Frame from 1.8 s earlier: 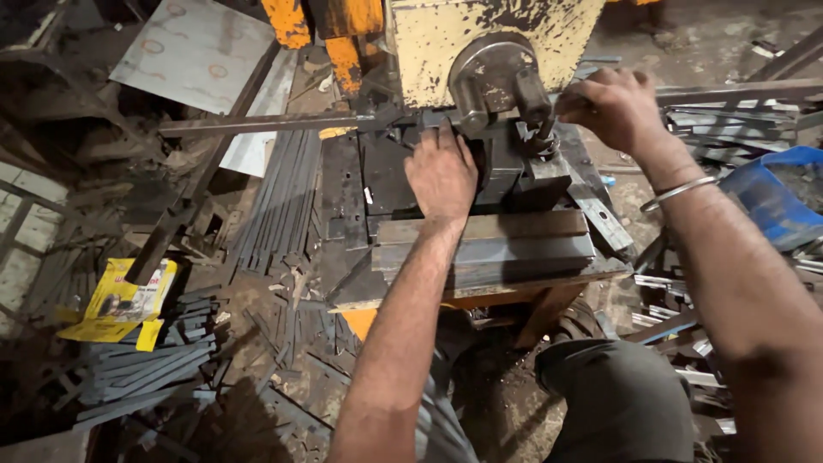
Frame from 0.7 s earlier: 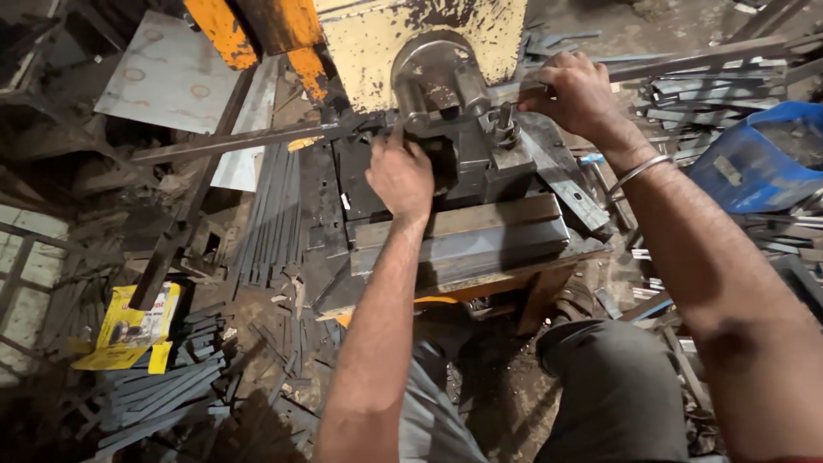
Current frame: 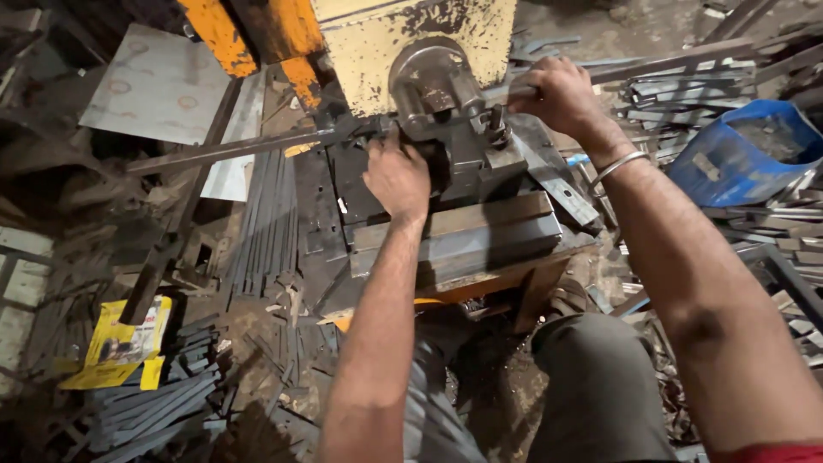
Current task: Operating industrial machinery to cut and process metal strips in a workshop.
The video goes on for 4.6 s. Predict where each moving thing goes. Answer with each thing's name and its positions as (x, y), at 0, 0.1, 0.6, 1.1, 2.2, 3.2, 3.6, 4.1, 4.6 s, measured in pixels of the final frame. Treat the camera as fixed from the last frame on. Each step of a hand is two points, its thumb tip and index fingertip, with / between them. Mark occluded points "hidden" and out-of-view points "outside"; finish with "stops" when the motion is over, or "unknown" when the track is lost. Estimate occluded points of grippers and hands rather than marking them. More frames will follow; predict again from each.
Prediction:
grey punched steel angle strip: (495, 94) (495, 95) (500, 101) (503, 101) (584, 159) (550, 173) stops
rusty brown steel angle strip: (453, 220) (453, 220) (453, 220) (453, 220) (453, 220) (449, 218) (449, 217) (484, 218) (606, 226)
left hand: (406, 148)/(394, 126) (407, 148)/(394, 126) (409, 146)/(397, 123) (409, 145)/(395, 124) (401, 141)/(383, 126) (406, 133)/(391, 127) stops
right hand: (512, 111)/(514, 94) (513, 112)/(517, 94) (516, 112)/(519, 87) (506, 117)/(509, 85) (606, 196)/(618, 185) (469, 231)/(465, 201) (473, 217)/(461, 200) (500, 218)/(491, 202) (606, 245)/(605, 207)

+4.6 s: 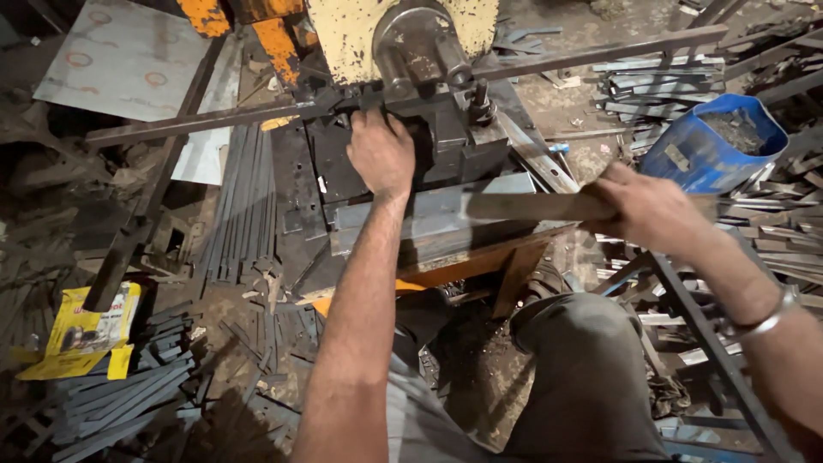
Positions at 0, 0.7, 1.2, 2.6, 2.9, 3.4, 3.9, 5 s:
rusty brown steel angle strip: (589, 207) (548, 85) (478, 75) (477, 72) (479, 73) (478, 74) (473, 77) (470, 73)
left hand: (391, 116)/(377, 108) (388, 121)/(377, 111) (392, 125)/(375, 101) (389, 124)/(368, 98) (388, 124)/(367, 100) (387, 125)/(368, 102) (389, 126)/(374, 115) (389, 124)/(365, 95)
right hand: (588, 226)/(587, 190) (541, 103)/(542, 78) (486, 95)/(487, 67) (501, 92)/(503, 74) (501, 94)/(507, 65) (496, 92)/(500, 64) (499, 94)/(503, 77) (479, 84)/(480, 76)

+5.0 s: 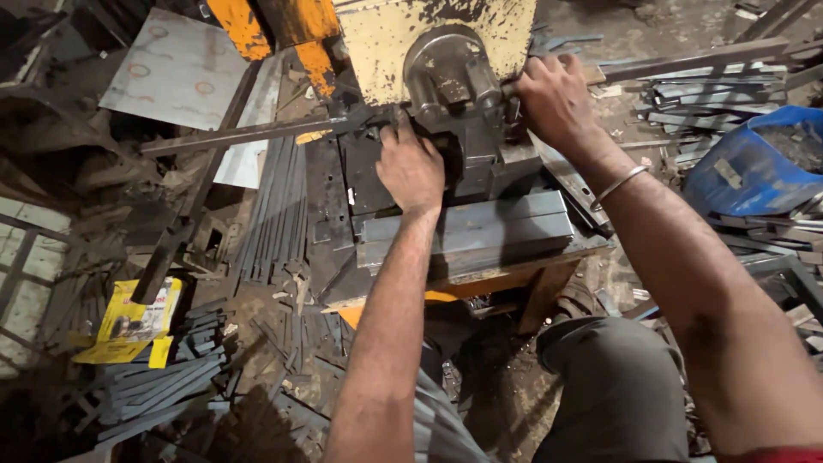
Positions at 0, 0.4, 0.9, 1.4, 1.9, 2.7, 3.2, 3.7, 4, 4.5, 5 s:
rusty brown steel angle strip: (508, 90) (556, 93) (754, 55) (644, 79) (526, 92) (521, 91) (523, 90) (518, 92) (516, 94) stops
left hand: (421, 139)/(399, 110) (421, 137)/(398, 111) (425, 139)/(409, 120) (427, 142)/(413, 124) (426, 140)/(410, 112) (429, 143)/(408, 115) (430, 142)/(408, 117) (426, 141)/(406, 116) (427, 144)/(409, 120) (430, 140)/(409, 113) (428, 135)/(405, 108)
right hand: (516, 99)/(518, 91) (582, 93)/(586, 94) (707, 93)/(725, 70) (636, 73)/(632, 76) (514, 95)/(515, 98) (544, 104)/(545, 83) (529, 106)/(532, 87) (530, 110)/(535, 87) (532, 112)/(533, 92) (527, 106)/(530, 82) (522, 91)/(522, 81)

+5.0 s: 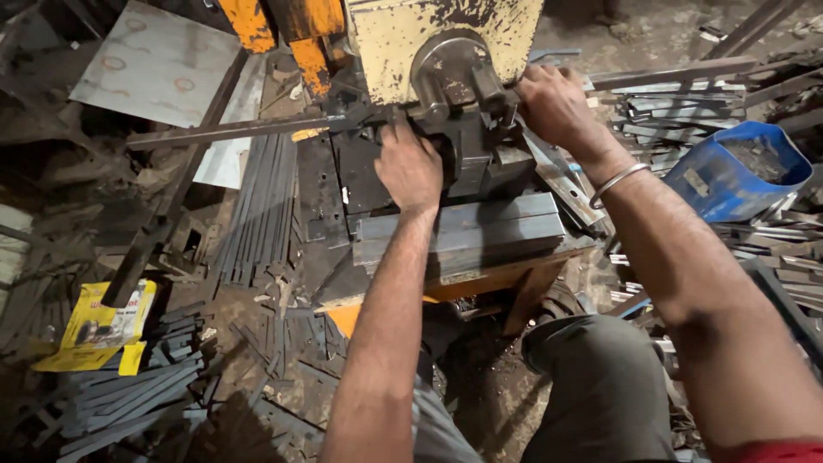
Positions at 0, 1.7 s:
left hand: (422, 139)/(400, 111) (312, 202)/(310, 204)

